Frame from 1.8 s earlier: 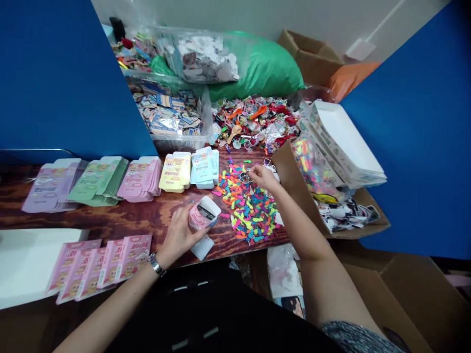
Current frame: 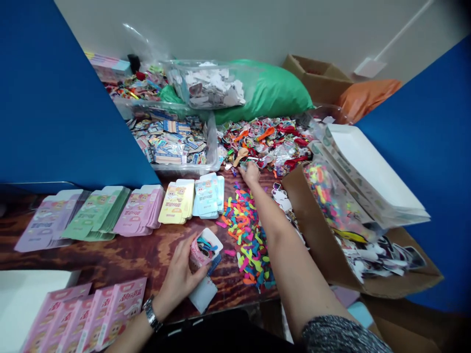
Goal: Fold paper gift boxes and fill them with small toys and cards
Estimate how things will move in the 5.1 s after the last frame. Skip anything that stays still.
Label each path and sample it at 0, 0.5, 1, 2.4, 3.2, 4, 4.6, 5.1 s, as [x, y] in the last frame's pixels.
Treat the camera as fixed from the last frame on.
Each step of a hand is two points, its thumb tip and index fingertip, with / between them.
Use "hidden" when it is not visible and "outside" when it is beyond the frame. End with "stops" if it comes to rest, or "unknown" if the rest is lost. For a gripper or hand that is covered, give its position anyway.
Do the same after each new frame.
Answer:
pink paper gift box: [205, 251] [207, 250] [193, 253] [182, 276] [174, 276] [127, 318] [124, 289] [149, 273]
bunch of pink gift boxes: [87, 319] [87, 319] [87, 319] [87, 319] [87, 319] [86, 320] [105, 308] [131, 290]
small metallic trinket: [243, 167] [252, 181] [189, 254] hidden hidden hidden hidden hidden
left hand: [205, 259]/[198, 233] [209, 263]/[200, 236] [201, 267]/[187, 240] [191, 286]/[169, 254] [178, 287]/[160, 257] [41, 339]/[11, 315] outside/[45, 331] [124, 322]/[111, 298]
right hand: [239, 168]/[245, 164] [253, 176]/[255, 178] [193, 259]/[191, 248] [186, 279]/[182, 271] [177, 293]/[168, 271] [147, 292]/[149, 264] [126, 315]/[112, 279] [138, 306]/[135, 275]

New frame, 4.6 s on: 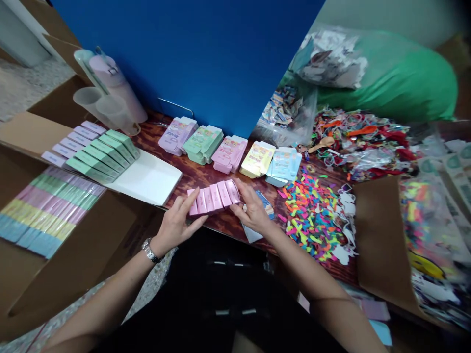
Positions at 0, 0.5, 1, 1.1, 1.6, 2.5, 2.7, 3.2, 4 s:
pink paper gift box: [233, 191] [235, 194] [228, 193] [215, 175] [138, 149] [137, 144] stops
bunch of pink gift boxes: [211, 198] [216, 200] [211, 200] [193, 187] [122, 162] [124, 157] [124, 158] [119, 161] [122, 165]
left hand: [203, 216]/[197, 188] [214, 214]/[212, 196] [209, 212]/[207, 194] [188, 204]/[185, 186] [131, 178]/[113, 162] [129, 176]/[100, 161] [129, 176]/[101, 161] [128, 180]/[86, 162] [242, 177]/[234, 167]
right hand: [232, 206]/[235, 180] [226, 210]/[225, 191] [224, 207]/[223, 183] [208, 190]/[208, 160] [133, 151]/[132, 140] [142, 159]/[147, 136] [142, 160]/[144, 142] [162, 166]/[161, 148] [261, 166]/[258, 164]

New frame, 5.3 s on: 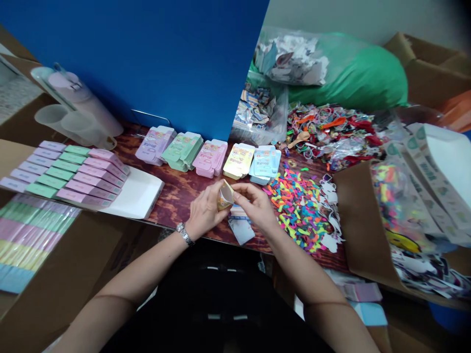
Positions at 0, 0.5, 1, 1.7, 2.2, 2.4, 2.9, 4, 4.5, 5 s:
yellow paper gift box: [224, 195] [222, 196] [223, 196] [217, 196] [221, 200] [231, 201] [239, 206] [258, 208] [263, 206] [261, 203]
white keychain toy: hidden hidden hidden hidden hidden hidden [326, 209] [309, 204] [271, 205] hidden
left hand: [230, 206]/[223, 181] [226, 203]/[215, 174] [225, 203]/[220, 176] [228, 211]/[215, 185] [225, 209]/[218, 190] [234, 213]/[228, 191] [243, 217]/[239, 193] [257, 217]/[255, 194] [258, 216]/[261, 195] [261, 215]/[260, 190]
right hand: [233, 193]/[230, 189] [232, 200]/[223, 192] [230, 198]/[228, 183] [248, 215]/[250, 201] [254, 197]/[247, 194] [247, 205]/[242, 197] [324, 212]/[331, 204] [311, 204]/[312, 210] [273, 209]/[269, 205] [294, 163]/[298, 161]

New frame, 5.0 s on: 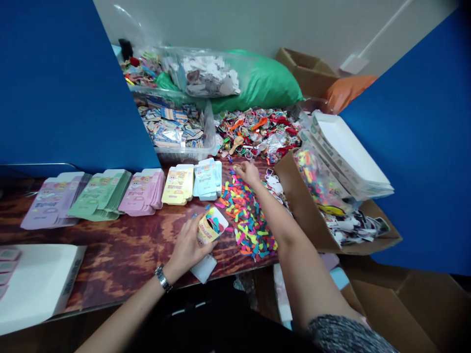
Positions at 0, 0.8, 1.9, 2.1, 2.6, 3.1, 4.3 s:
yellow paper gift box: [211, 226] [205, 223] [185, 232] [185, 237] [180, 248] [177, 248] hidden
round golden trinket: hidden [234, 164] [211, 220] [216, 228] hidden hidden [220, 235]
left hand: [213, 238]/[205, 213] [210, 234]/[199, 210] [198, 246]/[172, 215] [194, 252]/[173, 222] [192, 256]/[177, 239] [190, 252]/[166, 228] [113, 262]/[74, 241]
right hand: [237, 169]/[240, 166] [234, 160]/[235, 163] [210, 216]/[211, 215] [217, 223]/[218, 223] [192, 249]/[182, 240] [187, 247]/[174, 240] [175, 190]/[167, 168]

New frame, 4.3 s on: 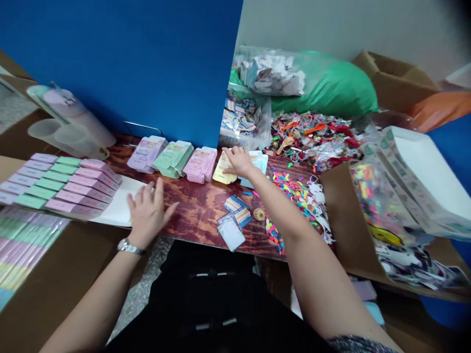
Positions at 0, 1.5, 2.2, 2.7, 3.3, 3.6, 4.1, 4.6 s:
yellow paper gift box: [225, 167] [219, 200] [218, 203] [212, 198] [208, 199] [218, 210] [223, 206] [229, 208]
pale gray card: [231, 233] [231, 233] [231, 233] [231, 233] [242, 194] [230, 205] hidden hidden
left hand: [179, 203]/[163, 179] [227, 207]/[213, 179] [229, 217]/[212, 181] [222, 214]/[209, 188] [215, 211]/[201, 192] [222, 219]/[214, 200] [226, 218]/[217, 197] [230, 219]/[224, 198]
right hand: [226, 168]/[224, 149] [226, 199]/[221, 195] [232, 198]/[229, 191] [231, 225]/[232, 217] [257, 194]/[257, 195] [244, 200]/[240, 200] [258, 205]/[254, 203] [256, 215]/[260, 211]

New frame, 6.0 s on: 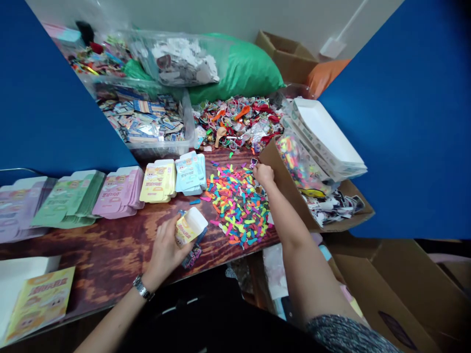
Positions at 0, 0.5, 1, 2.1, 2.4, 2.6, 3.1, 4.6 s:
yellow paper gift box: [190, 227] [194, 224] [203, 213] [193, 218] [192, 216] [186, 211] [173, 222] [131, 255]
white keychain toy: [255, 167] [242, 184] [211, 209] hidden hidden hidden hidden hidden
small keyring trinket: hidden hidden hidden [204, 148] [209, 150] [207, 154] [176, 204] hidden
left hand: [192, 237]/[181, 215] [196, 234]/[185, 212] [202, 226]/[195, 205] [197, 228]/[184, 205] [197, 226]/[183, 203] [194, 221]/[177, 201] [187, 233]/[162, 207] [142, 262]/[103, 239]
right hand: [255, 168]/[256, 170] [245, 185]/[248, 185] [214, 209]/[216, 210] [206, 149]/[207, 145] [211, 151]/[211, 151] [206, 156]/[206, 154] [187, 218]/[178, 214] [160, 221]/[149, 203]

